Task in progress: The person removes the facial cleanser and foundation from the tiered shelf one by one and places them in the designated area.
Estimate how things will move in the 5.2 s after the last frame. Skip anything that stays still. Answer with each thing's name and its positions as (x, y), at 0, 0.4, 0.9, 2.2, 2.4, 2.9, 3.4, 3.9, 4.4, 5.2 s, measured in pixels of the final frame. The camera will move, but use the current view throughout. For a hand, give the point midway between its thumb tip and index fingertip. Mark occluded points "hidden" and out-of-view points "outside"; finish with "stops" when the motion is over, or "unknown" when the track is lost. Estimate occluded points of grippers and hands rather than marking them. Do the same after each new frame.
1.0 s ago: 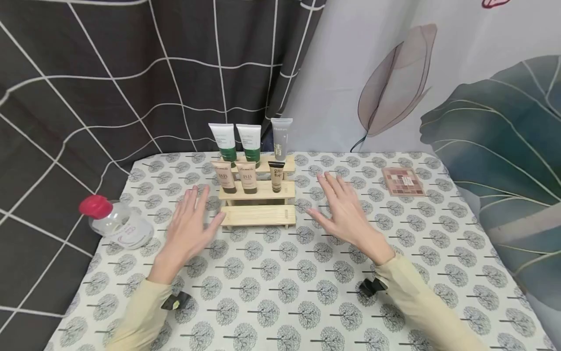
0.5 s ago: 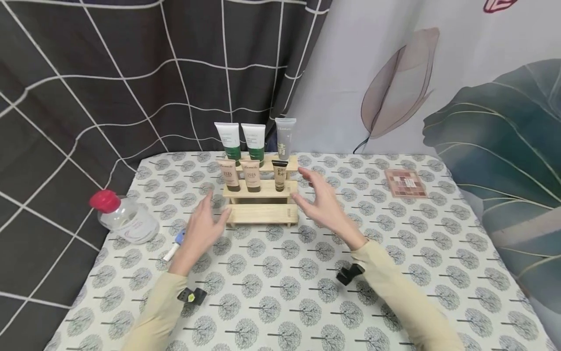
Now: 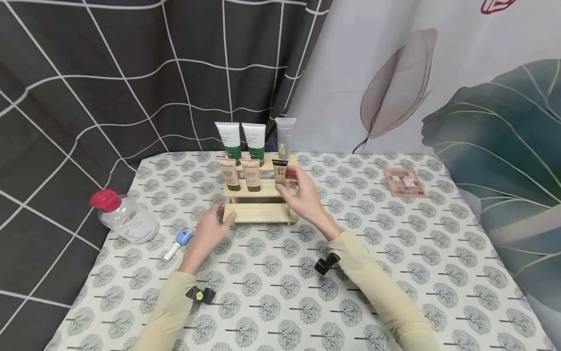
small gold foundation tube with black cap: (280, 175) (280, 174) (291, 174) (319, 196) (315, 201) (309, 210) stops
right hand: (283, 177) (284, 177) (294, 176) (323, 202) (320, 207) (314, 213) (318, 212) (320, 199) (305, 182) (266, 177)

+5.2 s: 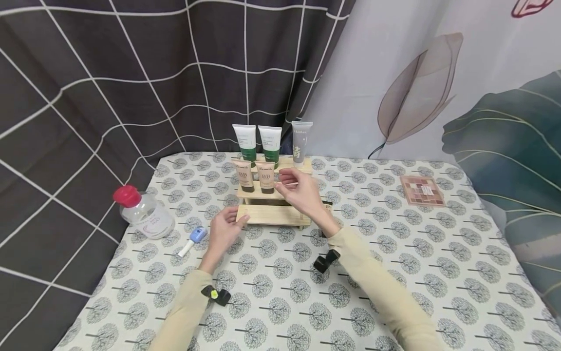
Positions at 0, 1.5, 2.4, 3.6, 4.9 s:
beige BB cream tube with black cap: (266, 177) (281, 174) (317, 179) (349, 210) (351, 220)
right hand: (280, 179) (288, 178) (323, 183) (358, 214) (358, 203)

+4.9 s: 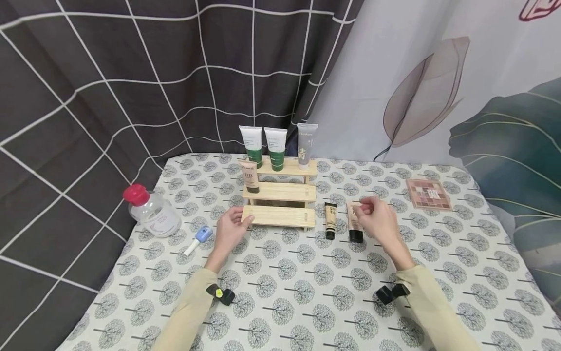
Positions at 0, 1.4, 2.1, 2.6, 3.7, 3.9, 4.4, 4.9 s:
beige BB cream tube with black cap: (251, 176) (251, 176) (250, 175) (263, 175) (330, 188) (342, 191) (374, 198) (383, 214)
right hand: (363, 205) (261, 178) (258, 180) (272, 181) (339, 196) (351, 199) (383, 206) (394, 221)

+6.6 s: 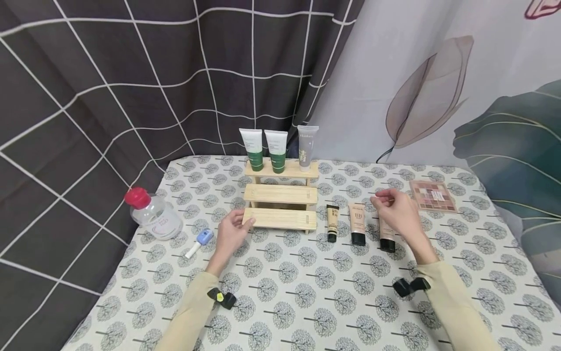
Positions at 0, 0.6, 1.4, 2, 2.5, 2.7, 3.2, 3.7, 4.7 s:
translucent gray cleanser tube: (306, 146) (306, 146) (306, 146) (318, 142) (335, 142) (336, 150) (334, 170) (331, 181) (331, 186)
right hand: (380, 198) (347, 171) (311, 157) (320, 155) (337, 156) (339, 163) (337, 181) (336, 188) (340, 176)

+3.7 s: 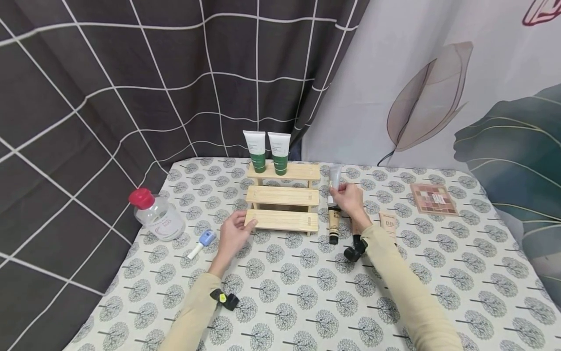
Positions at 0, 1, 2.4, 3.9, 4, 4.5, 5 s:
white and green cleanser tube: (280, 153) (280, 153) (279, 152) (319, 147) (324, 147) (344, 150) (355, 161)
right hand: (338, 191) (342, 178) (287, 160) (318, 159) (323, 159) (344, 163) (355, 173)

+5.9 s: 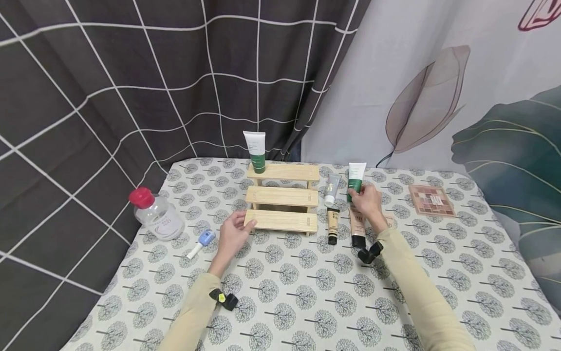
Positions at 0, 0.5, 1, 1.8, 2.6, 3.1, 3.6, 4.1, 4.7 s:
white and green cleanser tube: (257, 151) (257, 151) (257, 151) (257, 151) (257, 151) (256, 151) (261, 148) (285, 138) (318, 134)
right hand: (357, 191) (357, 194) (362, 192) (333, 154) (275, 152) (261, 159) (265, 158) (286, 150) (320, 147)

